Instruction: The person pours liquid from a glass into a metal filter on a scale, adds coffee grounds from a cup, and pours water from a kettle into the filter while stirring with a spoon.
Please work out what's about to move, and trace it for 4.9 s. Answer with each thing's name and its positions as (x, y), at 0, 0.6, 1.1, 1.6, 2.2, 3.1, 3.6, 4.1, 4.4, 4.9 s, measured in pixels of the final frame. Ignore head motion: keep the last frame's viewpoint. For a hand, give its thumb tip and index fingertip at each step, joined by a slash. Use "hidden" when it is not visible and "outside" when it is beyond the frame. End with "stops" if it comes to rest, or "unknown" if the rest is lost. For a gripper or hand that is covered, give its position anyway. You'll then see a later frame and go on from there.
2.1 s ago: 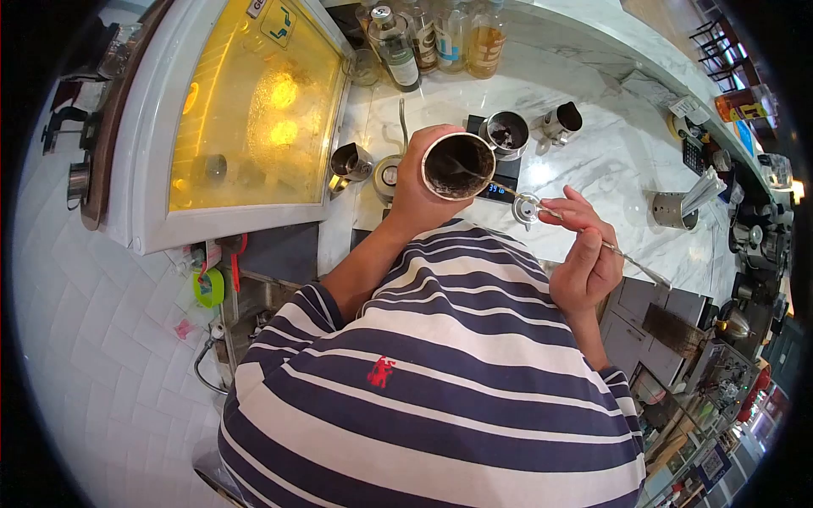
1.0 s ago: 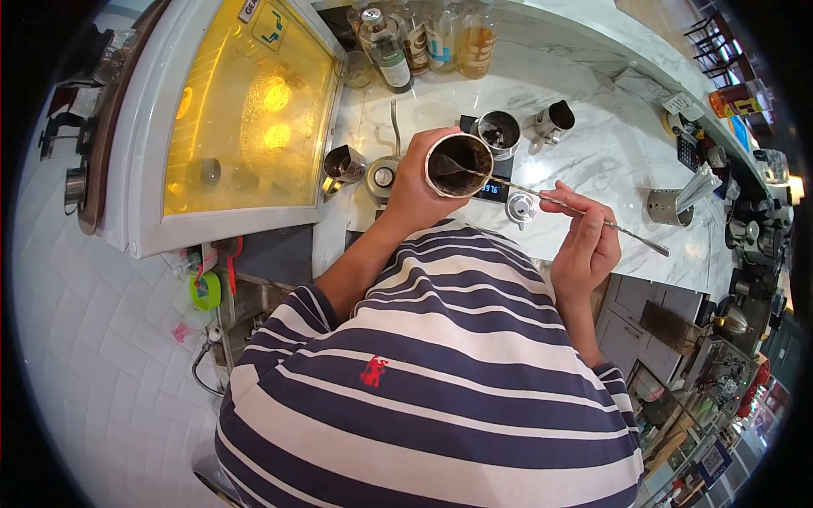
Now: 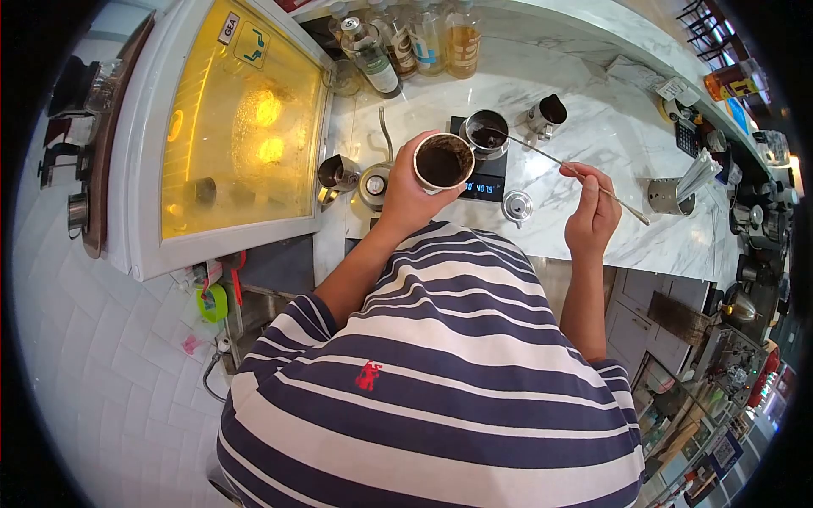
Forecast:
white paper cup of coffee grounds: (443, 164) (447, 166) (461, 155) (459, 159) (456, 162) (444, 159) stops
long twisted metal bar spoon: (564, 165) (600, 186) (566, 206) (558, 203) (551, 198) (581, 172) (559, 172) (590, 195) (556, 210) (537, 207)
left hand: (463, 188)/(438, 137) (463, 190)/(439, 135) (482, 184)/(451, 120) (479, 186)/(448, 123) (473, 186)/(448, 126) (458, 180)/(432, 130) (456, 182)/(430, 131) (457, 181)/(430, 132) (466, 182)/(434, 128) (470, 183)/(437, 127)
right hand: (592, 177)/(573, 165) (649, 216)/(626, 192) (607, 219)/(582, 205) (598, 215)/(575, 199) (593, 208)/(566, 198) (614, 187)/(597, 178) (579, 186)/(565, 174) (633, 220)/(611, 199) (595, 227)/(576, 209) (565, 215)/(544, 203)

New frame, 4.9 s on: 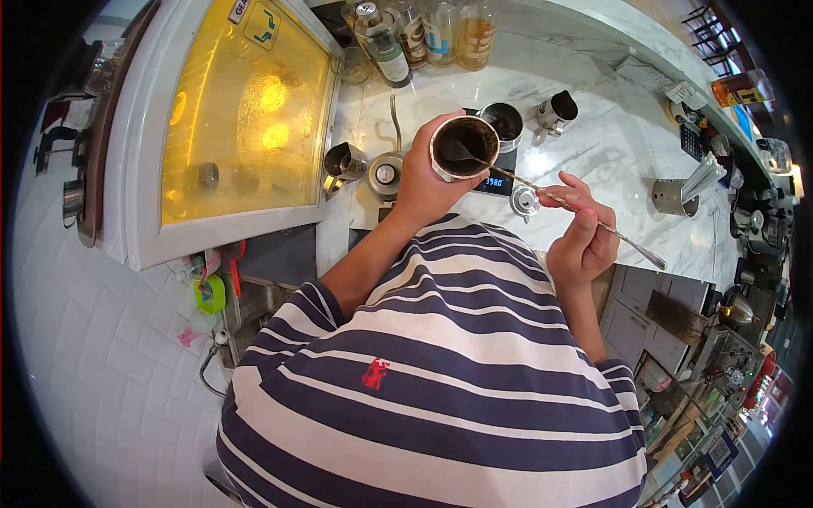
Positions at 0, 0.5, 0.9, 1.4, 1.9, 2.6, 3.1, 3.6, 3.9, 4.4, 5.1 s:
long twisted metal bar spoon: (560, 201) (561, 196) (565, 200) (566, 180) (585, 161) (609, 188) (568, 195) (557, 197) (562, 185) (587, 165) (583, 156)
left hand: (487, 174)/(457, 116) (486, 175)/(460, 117) (489, 179)/(469, 121) (474, 164)/(451, 111) (469, 163)/(441, 112) (474, 166)/(447, 112) (479, 169)/(450, 115) (480, 172)/(455, 117) (480, 171)/(456, 117) (471, 167)/(448, 117) (471, 166)/(444, 115)
right hand: (588, 209)/(566, 197) (586, 204)/(565, 192) (596, 211)/(572, 197) (619, 202)/(596, 190) (609, 173)/(593, 164) (651, 219)/(630, 191) (594, 200)/(571, 190) (583, 202)/(559, 195) (598, 189)/(571, 182) (631, 181)/(612, 173) (606, 172)/(591, 158)

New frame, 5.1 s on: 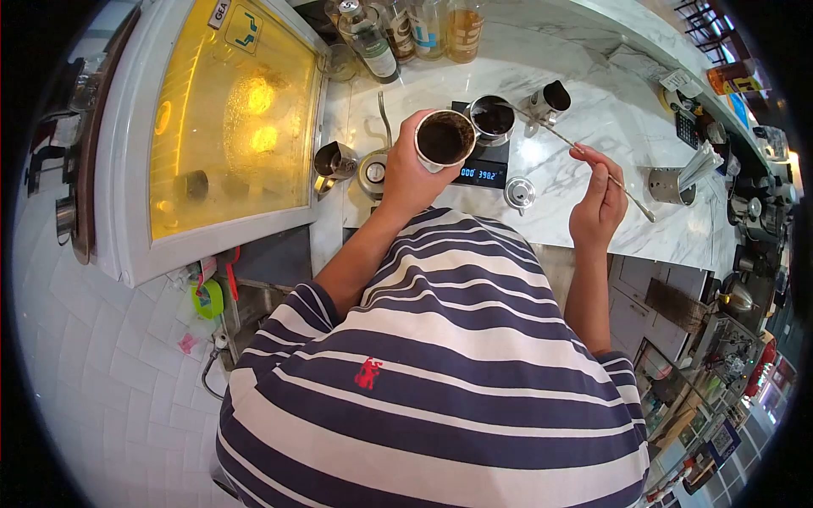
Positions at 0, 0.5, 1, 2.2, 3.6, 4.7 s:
white paper cup of coffee grounds: (445, 140) (446, 142) (455, 143) (461, 139) (468, 160) (607, 125)
long twisted metal bar spoon: (577, 149) (598, 164) (572, 189) (561, 161) (611, 179) (643, 79)
left hand: (462, 161)/(432, 111) (463, 163)/(435, 113) (474, 163)/(446, 109) (472, 160)/(454, 107) (480, 185)/(459, 133) (615, 140)/(598, 110)
right hand: (601, 165)/(585, 150) (632, 186)/(610, 166) (611, 206)/(589, 192) (617, 172)/(595, 166) (666, 193)/(640, 177) (642, 78)/(638, 82)

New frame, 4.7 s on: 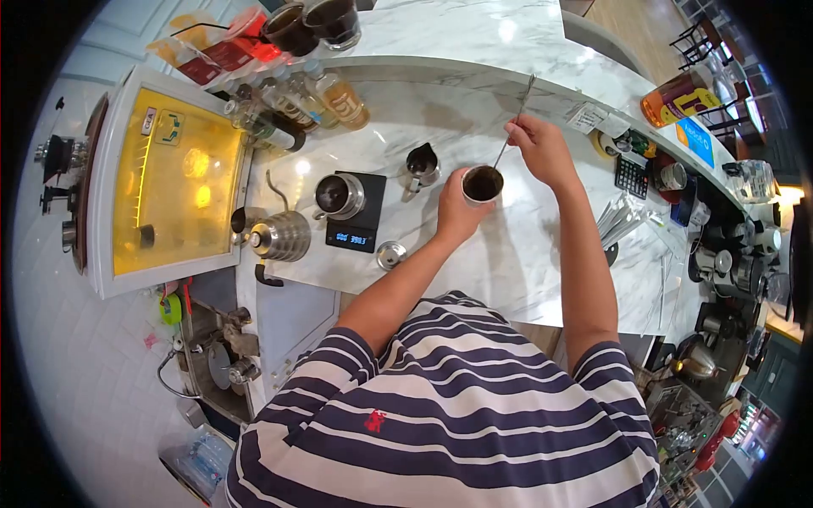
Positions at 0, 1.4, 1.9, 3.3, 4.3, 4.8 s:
white paper cup of coffee grounds: (481, 185) (480, 165) stops
steel gooseneck kettle: (282, 236) (282, 236) (282, 236) (312, 258) (399, 291) (417, 278)
left hand: (490, 201)/(469, 170) (422, 284)/(410, 260) (308, 309)/(297, 288) (239, 280)/(234, 267) (300, 261)/(293, 250) (304, 237)/(298, 224)
right hand: (508, 126)/(511, 132) (495, 245)/(501, 233) (396, 271)/(402, 259) (302, 286)/(303, 291) (410, 330)/(408, 331) (432, 317)/(427, 322)

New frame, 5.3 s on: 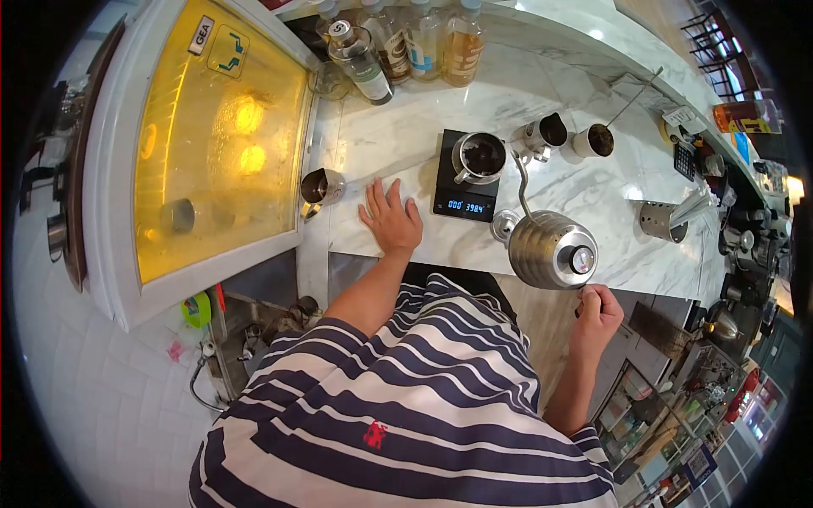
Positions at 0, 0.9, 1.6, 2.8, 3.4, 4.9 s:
steel gooseneck kettle: (551, 250) (535, 261) (529, 261) (534, 265) (535, 266) (547, 269)
right hand: (588, 289)/(579, 293) (567, 296)/(560, 299) (561, 297)/(551, 300) (567, 297)/(560, 300) (569, 297)/(563, 300) (579, 302)/(573, 302)

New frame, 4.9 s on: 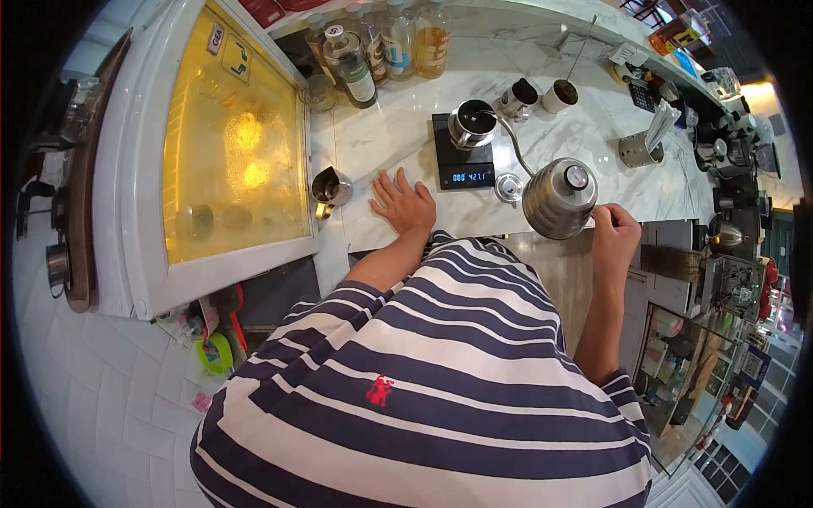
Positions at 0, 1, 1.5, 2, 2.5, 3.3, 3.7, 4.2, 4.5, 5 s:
steel gooseneck kettle: (560, 198) (568, 194) (573, 193) (567, 197) (572, 189) (575, 193) (572, 200) (579, 193) stops
right hand: (599, 208)/(594, 213) (609, 202)/(605, 207) (615, 200)/(610, 205) (612, 205)/(607, 210) (612, 198)/(607, 204) (617, 202)/(612, 208) (617, 208)/(612, 213) (622, 201)/(617, 206) stops

